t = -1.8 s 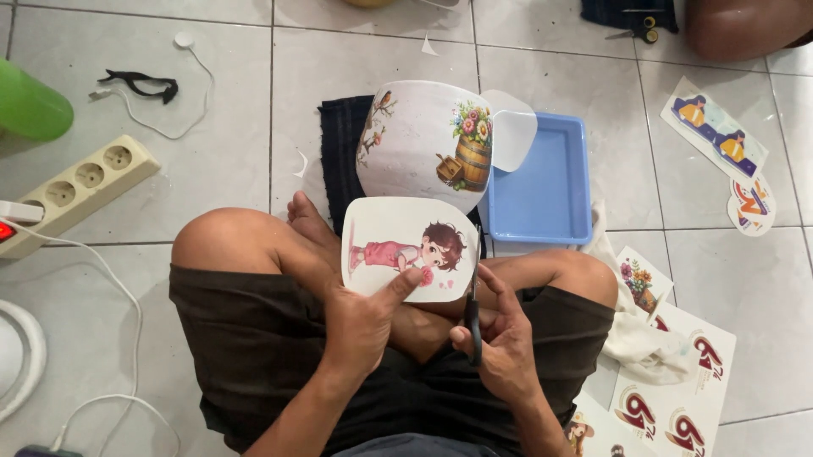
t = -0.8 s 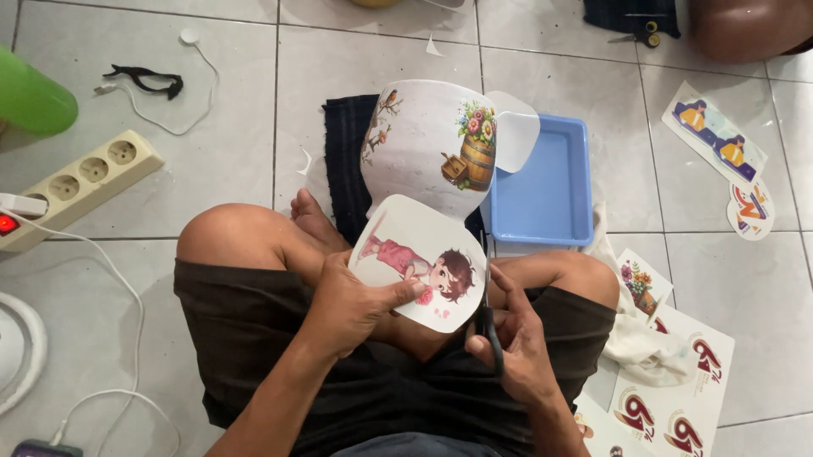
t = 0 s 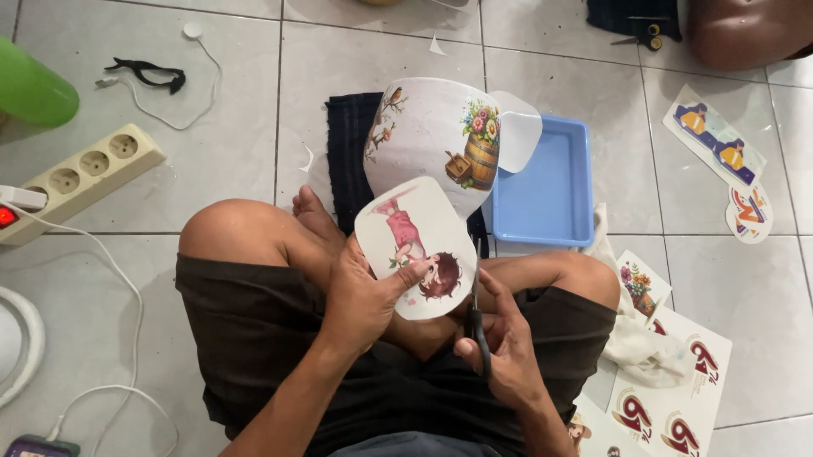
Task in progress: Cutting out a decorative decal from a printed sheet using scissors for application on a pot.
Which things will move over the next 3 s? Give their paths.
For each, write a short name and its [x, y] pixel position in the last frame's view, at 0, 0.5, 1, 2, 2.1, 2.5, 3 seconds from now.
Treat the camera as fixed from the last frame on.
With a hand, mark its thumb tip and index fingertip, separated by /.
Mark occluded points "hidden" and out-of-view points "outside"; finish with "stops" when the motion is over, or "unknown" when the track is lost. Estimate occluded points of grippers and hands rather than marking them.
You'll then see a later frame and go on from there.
cartoon child decal: [415, 248] [411, 249] [416, 260] [415, 265] [420, 274] [426, 290] [425, 291]
left hand: [431, 261]/[411, 228] [424, 263]/[404, 223] [429, 276]/[416, 229] [424, 281]/[414, 238] [428, 288]/[419, 246] [431, 305]/[428, 269] [435, 306]/[431, 272]

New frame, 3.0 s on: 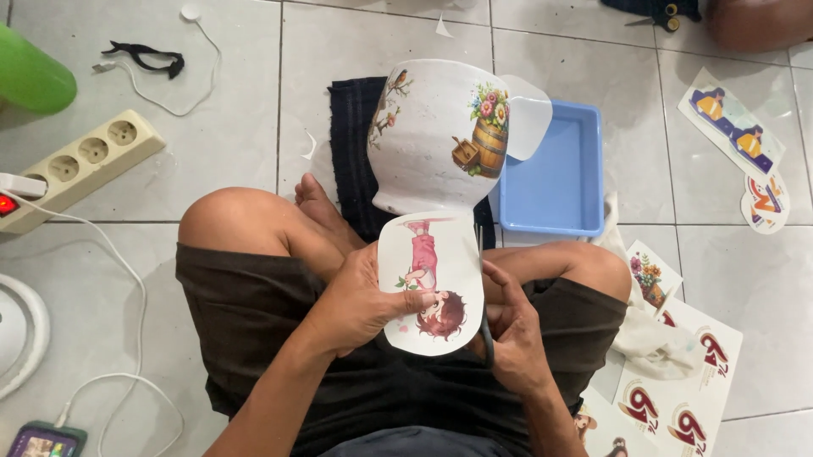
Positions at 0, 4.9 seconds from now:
cartoon child decal: [431, 283] [469, 306]
left hand: [440, 298]/[437, 263] [470, 310]/[469, 302]
right hand: [457, 332]/[477, 262] [554, 364]/[564, 320]

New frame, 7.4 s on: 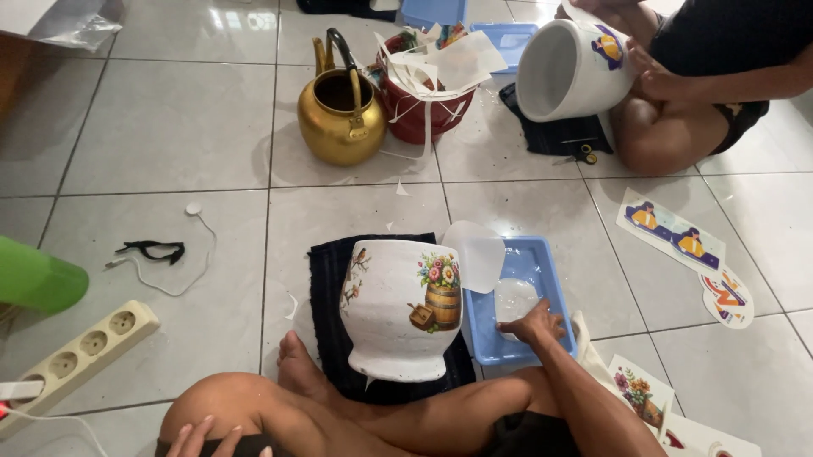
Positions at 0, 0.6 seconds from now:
cartoon child decal: [516, 306] [533, 312]
right hand: [496, 325]/[548, 303] [550, 307]/[551, 299]

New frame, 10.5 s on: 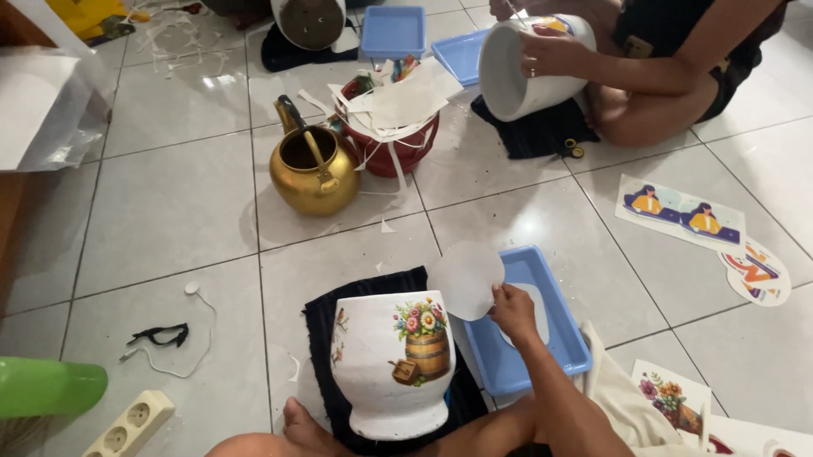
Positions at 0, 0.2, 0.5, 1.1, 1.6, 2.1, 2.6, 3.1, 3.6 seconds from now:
white pot with barrel and bird decals: [393, 362] [393, 362] [388, 358] [347, 372] [377, 362] [357, 367] [354, 376] stops
right hand: [497, 284]/[493, 290] [495, 295]/[490, 289] [470, 369]/[474, 358] [426, 401]/[416, 387] [438, 390]/[417, 378] [419, 391]/[412, 395] [449, 395]/[455, 382] [500, 309]/[530, 277] [528, 302]/[530, 296]

